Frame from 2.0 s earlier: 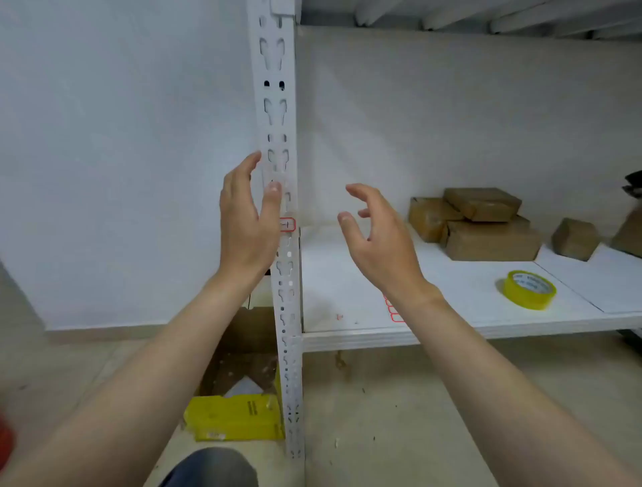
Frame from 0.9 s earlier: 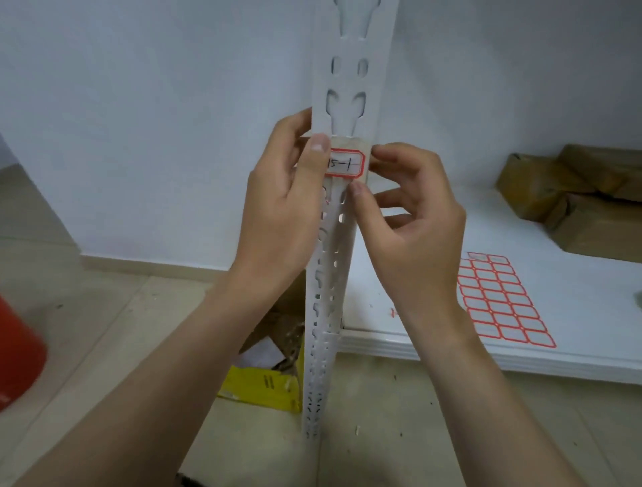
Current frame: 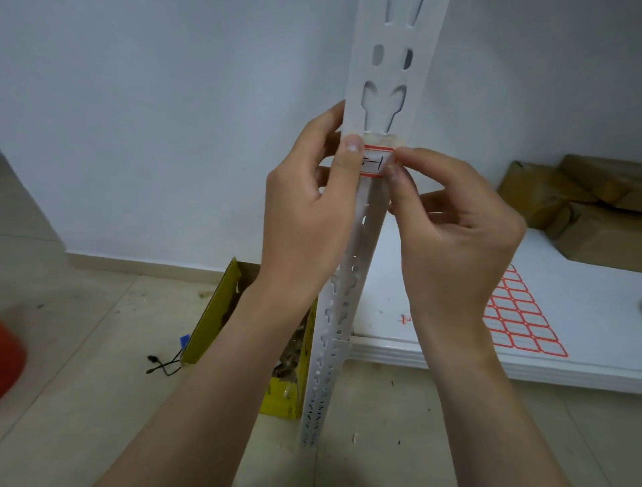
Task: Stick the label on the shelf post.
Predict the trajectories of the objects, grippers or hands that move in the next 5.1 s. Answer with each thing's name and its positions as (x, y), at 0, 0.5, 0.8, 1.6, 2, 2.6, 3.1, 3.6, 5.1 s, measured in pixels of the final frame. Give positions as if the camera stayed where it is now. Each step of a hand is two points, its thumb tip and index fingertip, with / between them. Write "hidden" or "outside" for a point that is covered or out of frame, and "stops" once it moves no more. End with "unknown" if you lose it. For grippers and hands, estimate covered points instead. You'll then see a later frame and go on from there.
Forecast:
left hand: (342, 130)/(343, 105) (350, 134)/(347, 106) (351, 135)/(347, 106) (360, 141)/(346, 112) (363, 142)/(345, 110) (362, 140)/(352, 107) (354, 159)/(353, 137) (360, 144)/(350, 120) (355, 162)/(353, 120)
right hand: (400, 163)/(404, 147) (400, 163)/(396, 152) (395, 166)/(399, 149) (403, 166)/(394, 154) (404, 162)/(395, 152) (394, 155)/(399, 160) (393, 170)/(398, 169) (396, 162)/(398, 162) (391, 175)/(390, 169)

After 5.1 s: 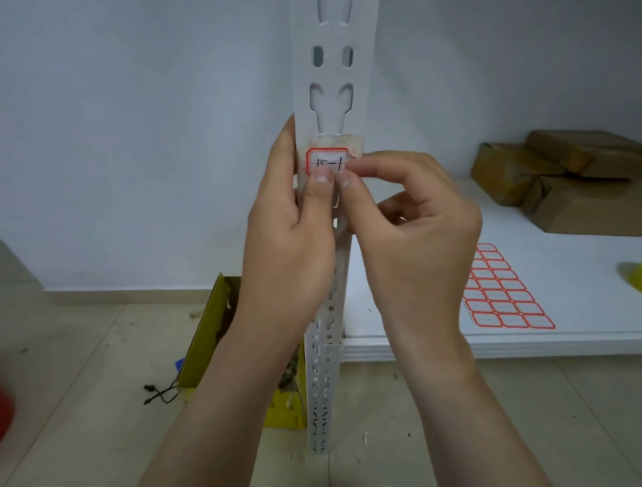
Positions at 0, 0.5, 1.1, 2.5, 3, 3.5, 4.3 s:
right hand: (352, 173)/(350, 168) (356, 167)/(351, 157) (346, 175)/(357, 166) (355, 181)/(359, 158) (345, 180)/(352, 160) (352, 165)/(354, 163) (349, 161)/(350, 166)

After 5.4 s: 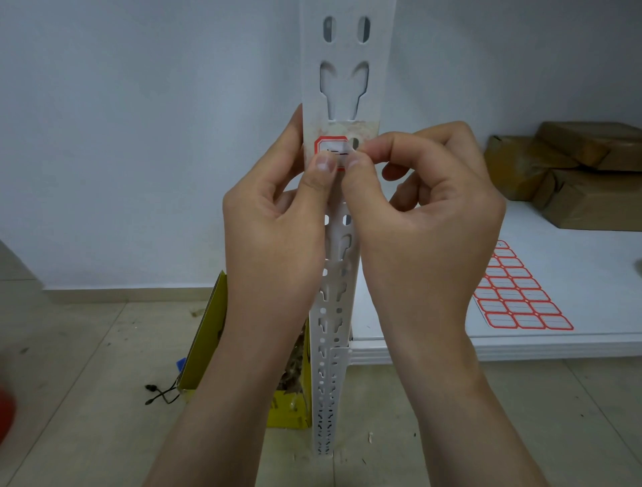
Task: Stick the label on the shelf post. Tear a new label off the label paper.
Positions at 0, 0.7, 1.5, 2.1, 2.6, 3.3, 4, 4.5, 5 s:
red-bordered label marked 15-1: (336, 151) (334, 151) (333, 150) (333, 149) (333, 151) (332, 155) (369, 171) (457, 236) (472, 281)
left hand: (317, 158)/(313, 117) (317, 154)/(315, 112) (317, 148)/(317, 109) (318, 153)/(316, 111) (313, 152)/(311, 110) (307, 154)/(310, 111) (325, 154)/(293, 107) (449, 206)/(441, 192) (435, 281)/(432, 277)
right hand: (352, 153)/(355, 161) (347, 156)/(352, 163) (347, 154)/(352, 164) (347, 154)/(351, 166) (345, 156)/(352, 166) (338, 165)/(348, 171) (391, 165)/(395, 174) (468, 236)/(473, 238) (477, 285)/(488, 282)

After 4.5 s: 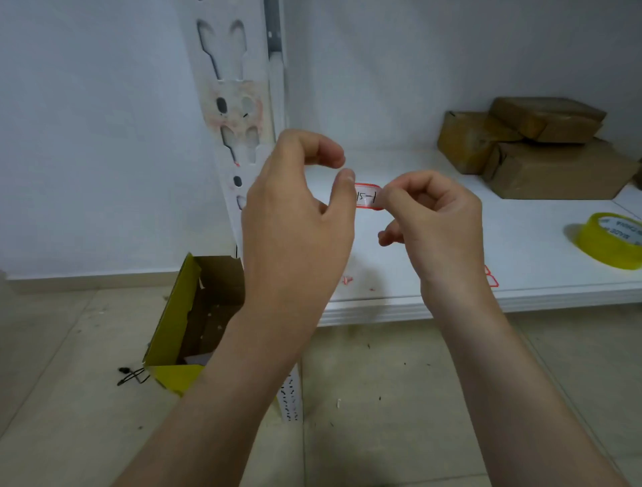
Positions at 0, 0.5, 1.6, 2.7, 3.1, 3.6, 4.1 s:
red-bordered label marked 15-1: (366, 196) (399, 243) (402, 286) hidden hidden hidden hidden
sheet of red-bordered labels: (490, 276) (490, 276) (490, 276) (468, 248) (440, 257) (447, 262) (447, 258)
red-bordered label marked 15-3: (443, 213) (443, 213) (443, 213) (453, 224) (450, 217) (448, 207) (419, 196)
left hand: (348, 164)/(339, 152) (367, 245)/(365, 241) (377, 263)/(387, 260) (422, 252)/(431, 274) (405, 270)/(424, 255) (396, 257)/(404, 252) (388, 190)/(367, 173)
right hand: (382, 197)/(382, 197) (406, 247)/(413, 243) (395, 264)/(416, 248) (460, 259)/(461, 260) (409, 254)/(418, 266) (476, 210)/(460, 225) (447, 212)/(440, 221)

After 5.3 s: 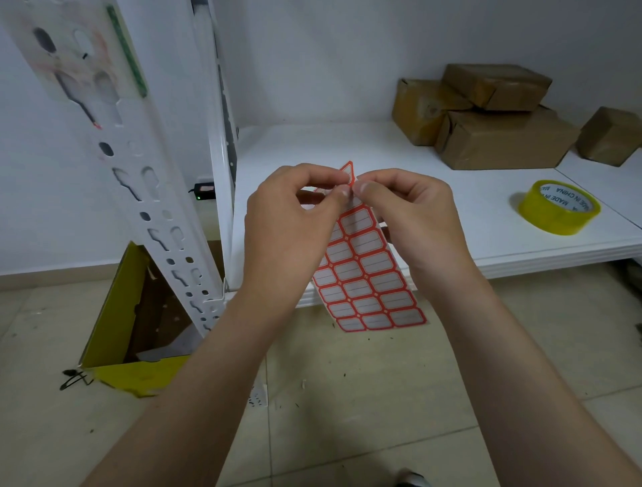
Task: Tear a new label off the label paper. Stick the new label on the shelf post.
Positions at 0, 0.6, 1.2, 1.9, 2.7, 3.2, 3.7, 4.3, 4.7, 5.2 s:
sheet of red-bordered labels: (363, 256) (367, 255) (369, 254) (368, 255) (371, 247) (369, 250) (369, 257) (416, 228) (430, 218) (430, 218)
red-bordered label marked 15-3: (347, 175) (351, 178) (350, 176) (343, 173) (331, 171) (334, 167) (337, 166) (347, 187) (341, 180) (280, 128)
left hand: (343, 179)/(347, 171) (346, 170)/(350, 167) (342, 168)/(347, 168) (332, 167)/(339, 169) (312, 163)/(327, 164) (310, 159)/(324, 157) (311, 160)/(323, 164) (325, 182)/(337, 181) (325, 188)/(339, 177) (249, 155)/(265, 137)
right hand: (358, 176)/(348, 182) (357, 171)/(349, 175) (358, 174)/(347, 178) (359, 173)/(349, 179) (373, 167)/(362, 173) (378, 170)/(366, 178) (411, 187)/(395, 195) (464, 219)/(458, 222) (402, 170)/(412, 160) (276, 149)/(272, 160)

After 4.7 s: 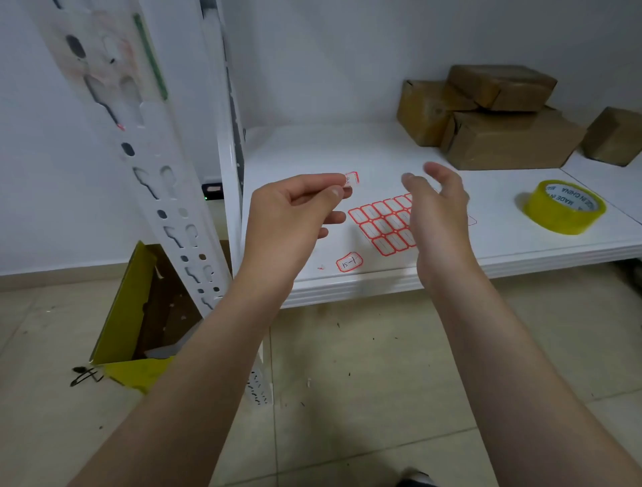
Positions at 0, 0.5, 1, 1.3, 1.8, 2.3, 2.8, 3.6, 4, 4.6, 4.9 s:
red-bordered label marked 15-3: (349, 180) (283, 127) (247, 101) (210, 110) (160, 97) (114, 75) (100, 50) stops
left hand: (334, 187)/(348, 176) (262, 155)/(278, 137) (209, 111)/(194, 87) (184, 98)/(185, 76) (110, 75)/(115, 69) (62, 58)/(70, 58) (21, 37)/(22, 29) (64, 54)/(65, 55) (64, 49)/(64, 53) (72, 50)/(61, 50) (73, 52)/(66, 51)
right hand: (408, 170)/(418, 160) (288, 149)/(284, 159) (267, 118)/(259, 138) (213, 137)/(234, 158) (190, 109)/(197, 129) (148, 83)/(143, 93) (124, 53)/(120, 64) (101, 46)/(106, 64) (96, 46)/(100, 58) (99, 40)/(110, 58) (84, 25)/(120, 61)

